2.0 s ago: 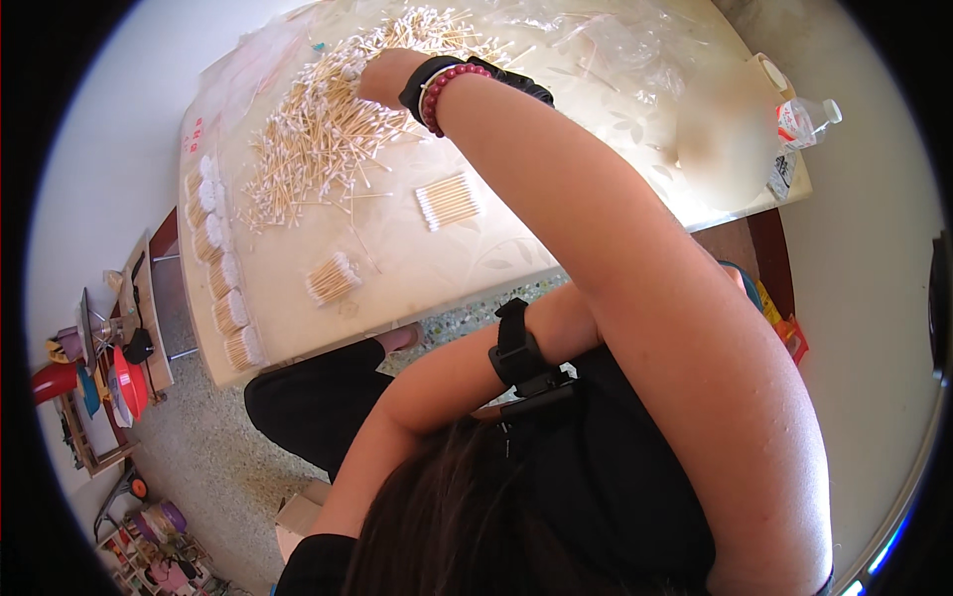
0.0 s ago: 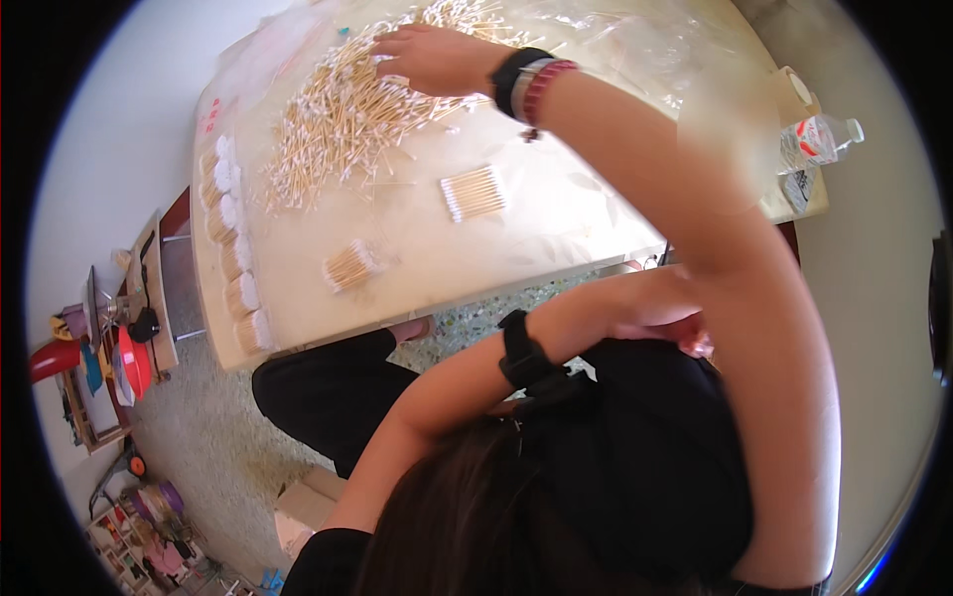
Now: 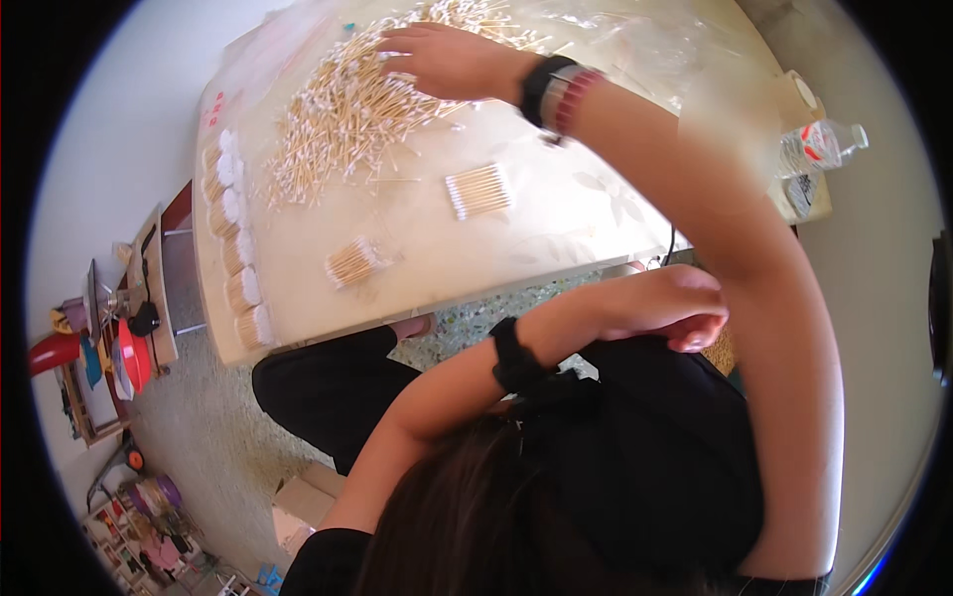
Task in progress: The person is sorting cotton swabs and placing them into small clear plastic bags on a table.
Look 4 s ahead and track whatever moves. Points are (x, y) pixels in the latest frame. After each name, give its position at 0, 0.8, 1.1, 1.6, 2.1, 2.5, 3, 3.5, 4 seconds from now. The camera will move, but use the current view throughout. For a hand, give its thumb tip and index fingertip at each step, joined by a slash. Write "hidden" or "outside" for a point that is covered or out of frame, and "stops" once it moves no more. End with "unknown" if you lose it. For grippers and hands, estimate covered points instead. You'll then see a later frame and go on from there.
left hand: (720, 295)/(719, 324) (501, 241)/(476, 198) (505, 242)/(477, 199) (505, 225)/(471, 184) (507, 215)/(472, 178) unknown
right hand: (414, 74)/(382, 68) (515, 242)/(497, 191) (517, 241)/(498, 196) unknown

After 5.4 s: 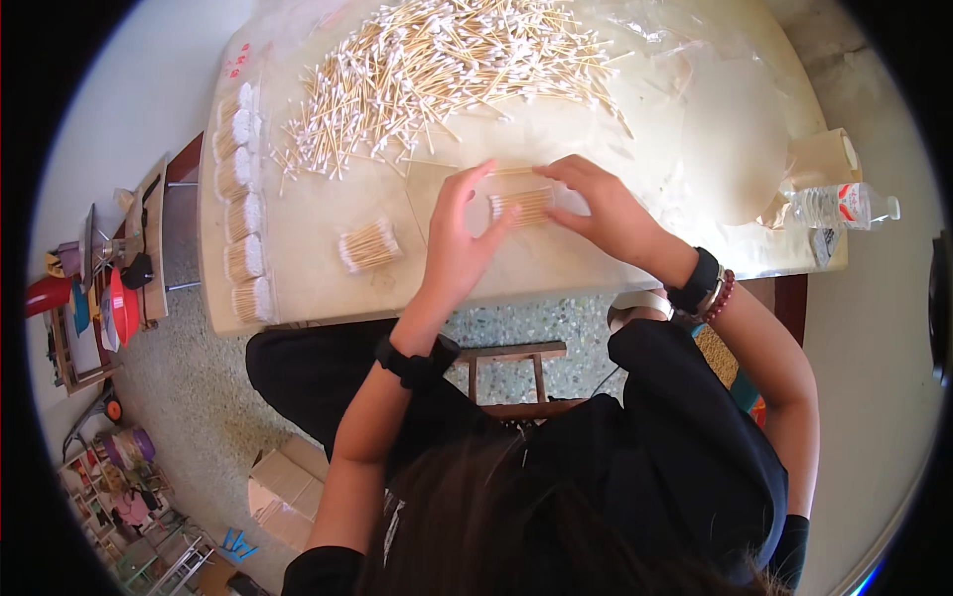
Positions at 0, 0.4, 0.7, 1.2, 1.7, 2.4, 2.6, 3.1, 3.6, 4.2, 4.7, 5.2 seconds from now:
bunch of cotton swabs: (523, 204) (524, 208) (521, 209) (525, 211) (526, 213) (529, 215) (529, 218) (530, 220) (523, 218) (525, 223) (515, 249) (515, 268)
left hand: (508, 207)/(495, 168) (467, 191)/(462, 170) (480, 193)/(476, 170) (516, 234)/(517, 197) (518, 232)/(520, 202) (518, 232)/(522, 218) (517, 233)/(520, 223) (512, 229)/(516, 223) (515, 228)/(520, 221) (513, 224)/(517, 220) (492, 221)/(489, 251) (521, 252)/(494, 265)
right hand: (551, 213)/(543, 183) (561, 200)/(564, 161) (551, 205)/(556, 157) (553, 221)/(538, 190) (551, 223)/(533, 196) (547, 224)/(537, 205) (546, 225)/(540, 210) (545, 229)/(539, 213) (539, 217)/(541, 210) (518, 207)/(538, 218) (502, 220)/(539, 276) (501, 242)/(538, 289)

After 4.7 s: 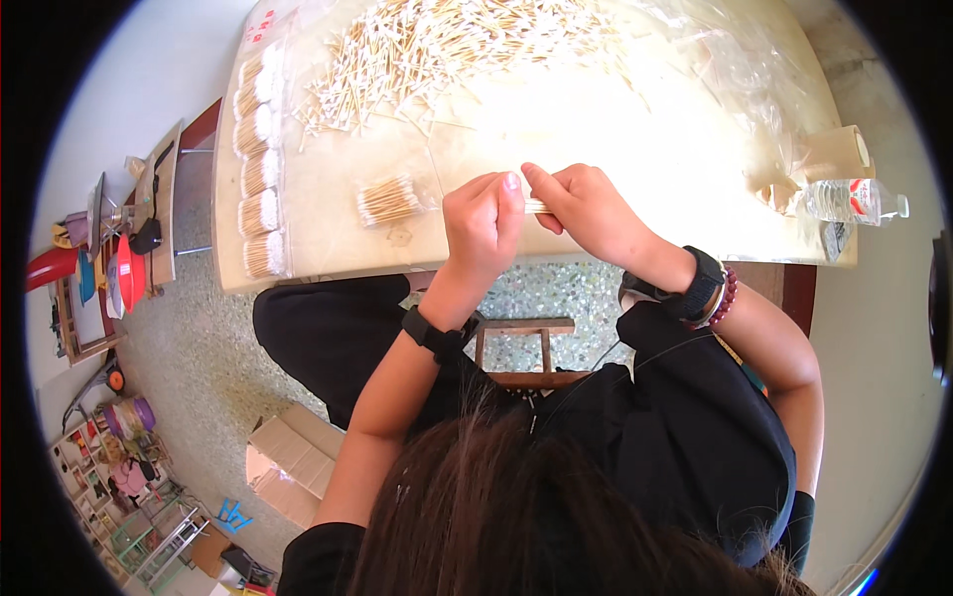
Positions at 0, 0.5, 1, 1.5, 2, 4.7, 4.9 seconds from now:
bunch of cotton swabs: (535, 206) (533, 226) (540, 205) (558, 196) (560, 181) stops
small clear plastic bag of cotton swabs: (392, 200) (392, 200) (376, 203) (487, 207) (513, 203) hidden hidden
left hand: (514, 175)/(509, 206) (540, 208)/(513, 222) (441, 177)/(422, 154) (540, 206)/(520, 179) (494, 203)/(501, 180) unknown
right hand: (523, 176)/(556, 234) (520, 201)/(554, 250) (533, 184)/(553, 229) (557, 177)/(575, 216) (559, 158)/(562, 174) (576, 189)/(571, 172) (575, 187)/(569, 156)

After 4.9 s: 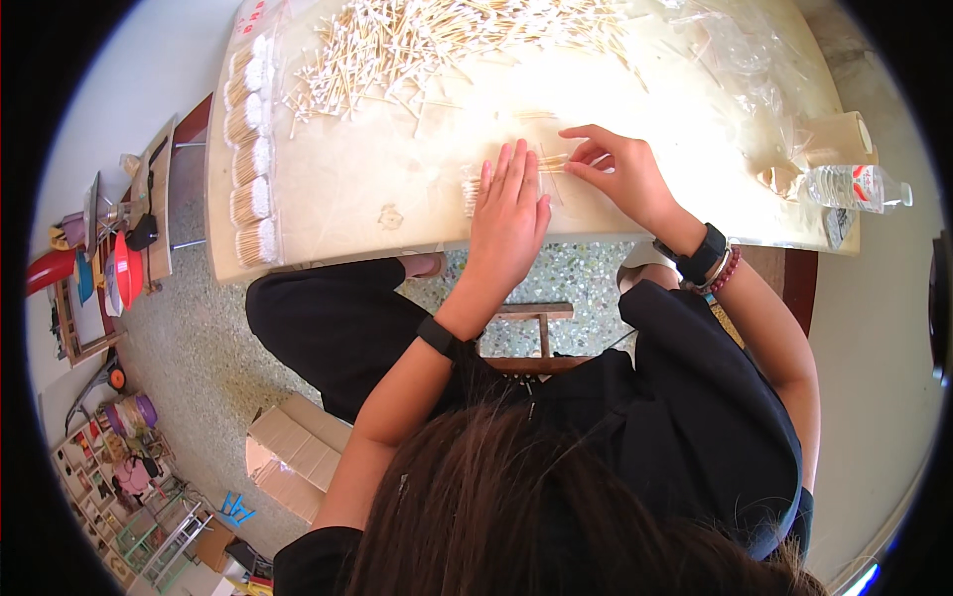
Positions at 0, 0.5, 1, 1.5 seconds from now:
bunch of cotton swabs: (557, 162) (551, 163) (544, 161) (536, 161)
right hand: (571, 167)/(564, 136) (570, 171)/(560, 152) (557, 164)/(551, 153) (544, 165)/(541, 159)

